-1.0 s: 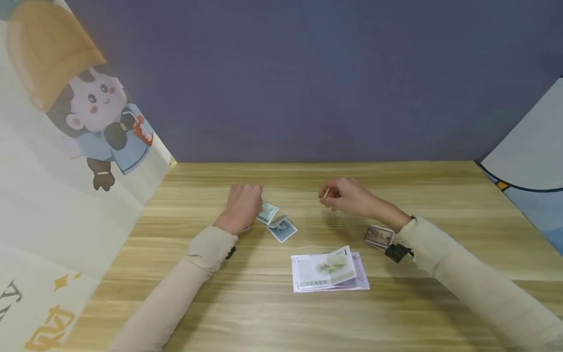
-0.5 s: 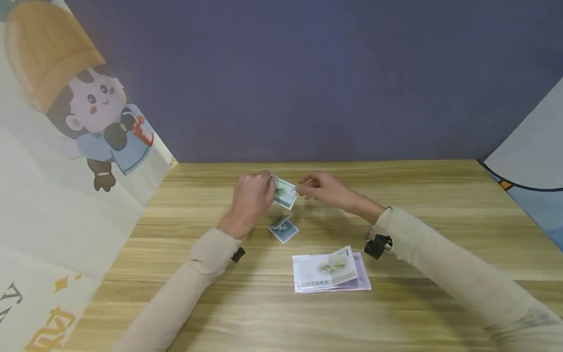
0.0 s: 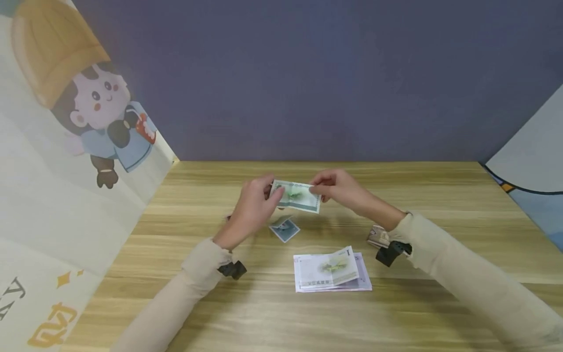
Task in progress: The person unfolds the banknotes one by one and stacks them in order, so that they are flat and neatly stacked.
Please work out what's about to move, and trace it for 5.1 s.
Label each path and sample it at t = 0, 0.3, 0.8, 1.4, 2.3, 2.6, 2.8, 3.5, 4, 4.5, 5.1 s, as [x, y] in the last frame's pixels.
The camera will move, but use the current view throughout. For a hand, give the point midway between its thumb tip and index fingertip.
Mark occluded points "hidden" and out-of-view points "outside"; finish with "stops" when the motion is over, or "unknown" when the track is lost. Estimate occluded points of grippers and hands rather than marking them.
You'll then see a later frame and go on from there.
green banknote: [296, 197] [301, 208] [315, 245] [334, 267] stops
left hand: [285, 192] [287, 199] [300, 239] [320, 264] [316, 263] [316, 264] [318, 264] [317, 263] [317, 261] [315, 249] [295, 219]
right hand: [312, 190] [322, 200] [335, 237] [353, 257] [350, 263] [353, 263] [356, 265] [356, 265] [354, 258] [356, 252] [349, 244]

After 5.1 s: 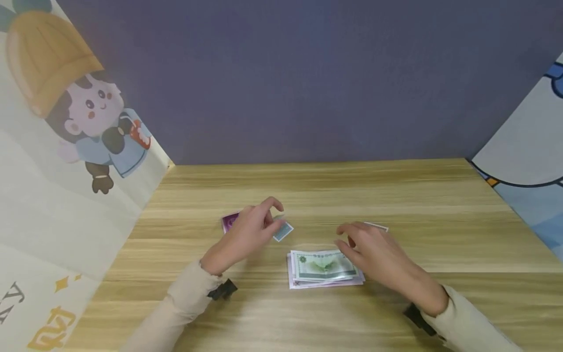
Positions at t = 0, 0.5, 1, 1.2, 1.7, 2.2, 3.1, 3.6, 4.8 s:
purple banknote: [230, 222] [230, 222] [230, 222] [234, 224] [233, 224] [238, 219] [273, 221] [291, 231] [327, 256]
left hand: [286, 218] [257, 209] [235, 213] [234, 213] [233, 213] [235, 205] [261, 203] [276, 216] [309, 251]
right hand: [339, 240] [313, 230] [286, 218] [282, 214] [282, 211] [278, 213] [286, 221] [310, 222] [346, 246]

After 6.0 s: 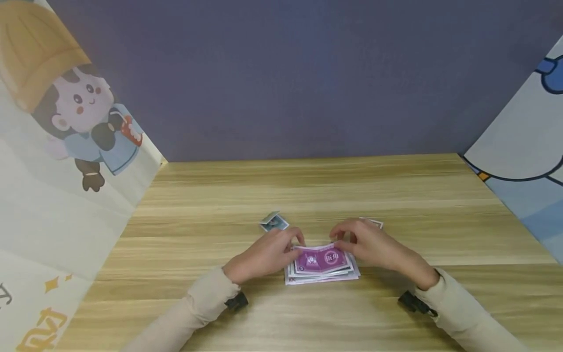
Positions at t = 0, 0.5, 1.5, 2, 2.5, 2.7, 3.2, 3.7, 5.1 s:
blue-gray banknote: [274, 222] [274, 222] [274, 222] [274, 222] [274, 222] [274, 227] [271, 214] [289, 207] [322, 254]
left hand: [307, 251] [308, 243] [289, 214] [282, 213] [274, 219] [270, 221] [271, 202] [280, 205] [313, 245]
right hand: [337, 243] [354, 223] [375, 211] [351, 216] [300, 212] [286, 211] [283, 200] [303, 193] [336, 250]

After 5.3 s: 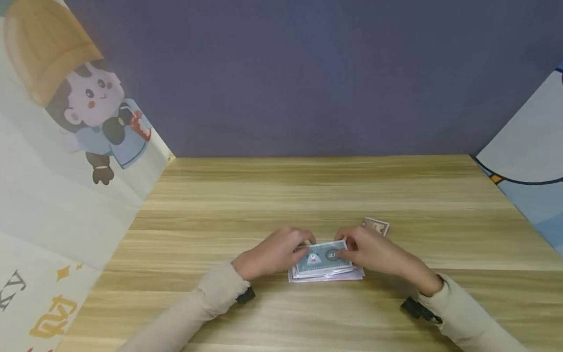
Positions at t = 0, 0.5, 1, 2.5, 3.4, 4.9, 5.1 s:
brown banknote: [376, 227] [376, 227] [376, 227] [376, 227] [378, 232] [357, 218] [347, 213]
left hand: [316, 249] [313, 256] [311, 256] [309, 257] [313, 238] [329, 212] [327, 206]
right hand: [338, 255] [339, 256] [339, 256] [345, 252] [382, 224] [358, 220] [349, 216]

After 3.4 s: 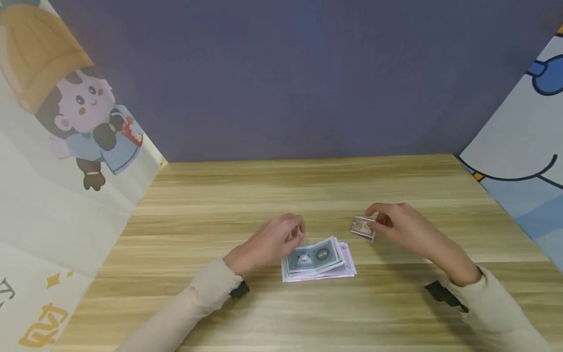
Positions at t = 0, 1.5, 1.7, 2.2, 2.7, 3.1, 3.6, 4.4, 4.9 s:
brown banknote: [363, 227] [346, 215] [336, 210] [322, 222] [308, 240] [309, 243] [312, 254] stops
left hand: [305, 237] [319, 212] [318, 206] [312, 215] [300, 232] [300, 241] [300, 255] [304, 257] [312, 270]
right hand: [370, 222] [348, 218] [339, 214] [323, 227] [325, 235] [324, 234] [322, 245] [323, 252] [323, 262]

